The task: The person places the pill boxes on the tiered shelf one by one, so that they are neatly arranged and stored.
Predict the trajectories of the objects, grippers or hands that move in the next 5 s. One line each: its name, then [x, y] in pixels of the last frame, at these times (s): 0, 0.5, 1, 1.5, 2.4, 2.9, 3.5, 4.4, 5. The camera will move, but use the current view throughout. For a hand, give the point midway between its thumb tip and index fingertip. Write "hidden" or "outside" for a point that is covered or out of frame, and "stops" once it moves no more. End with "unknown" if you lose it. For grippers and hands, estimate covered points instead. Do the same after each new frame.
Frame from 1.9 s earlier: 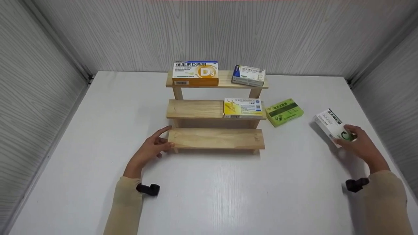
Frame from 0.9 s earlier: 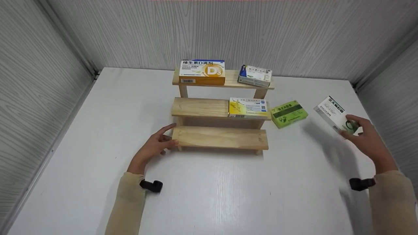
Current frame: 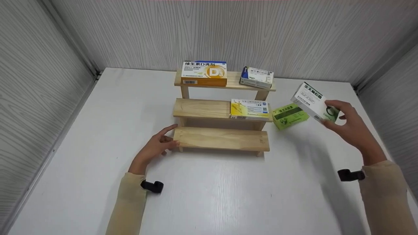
white and green pill box: [315, 103] [291, 101] [284, 102] [287, 99] [242, 104] [220, 108] [209, 106] [201, 107] [199, 106]
right hand: [320, 108] [297, 105] [290, 107] [293, 104] [249, 107] [228, 110] [216, 107] [207, 106] [207, 107]

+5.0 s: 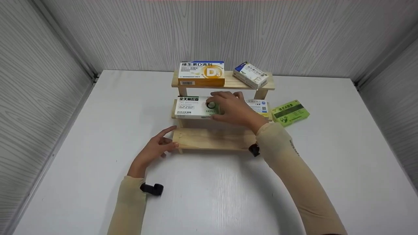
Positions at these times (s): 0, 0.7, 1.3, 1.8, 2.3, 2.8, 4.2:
right hand: [205, 107] [211, 104] [236, 77] [258, 71] [261, 76] [259, 77] [261, 74]

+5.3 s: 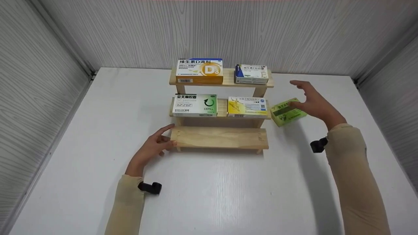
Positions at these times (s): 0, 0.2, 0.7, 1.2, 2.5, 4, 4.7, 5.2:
lime green pill box: [288, 112] [288, 112] [286, 111] [287, 112] [284, 119] [287, 125] stops
right hand: [286, 90] [285, 97] [285, 105] [283, 113] [281, 122] [292, 120] [290, 122] [290, 124]

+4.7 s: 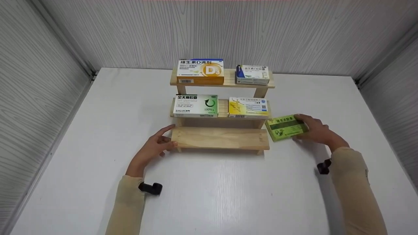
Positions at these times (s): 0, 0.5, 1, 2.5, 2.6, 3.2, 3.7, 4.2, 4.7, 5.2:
lime green pill box: [287, 127] [287, 128] [288, 129] [313, 122] [311, 125] [291, 139] [269, 141] [250, 141] [239, 139] [234, 137]
right hand: [291, 123] [291, 125] [293, 126] [317, 122] [316, 125] [297, 137] [274, 140] [256, 140] [245, 138] [240, 136]

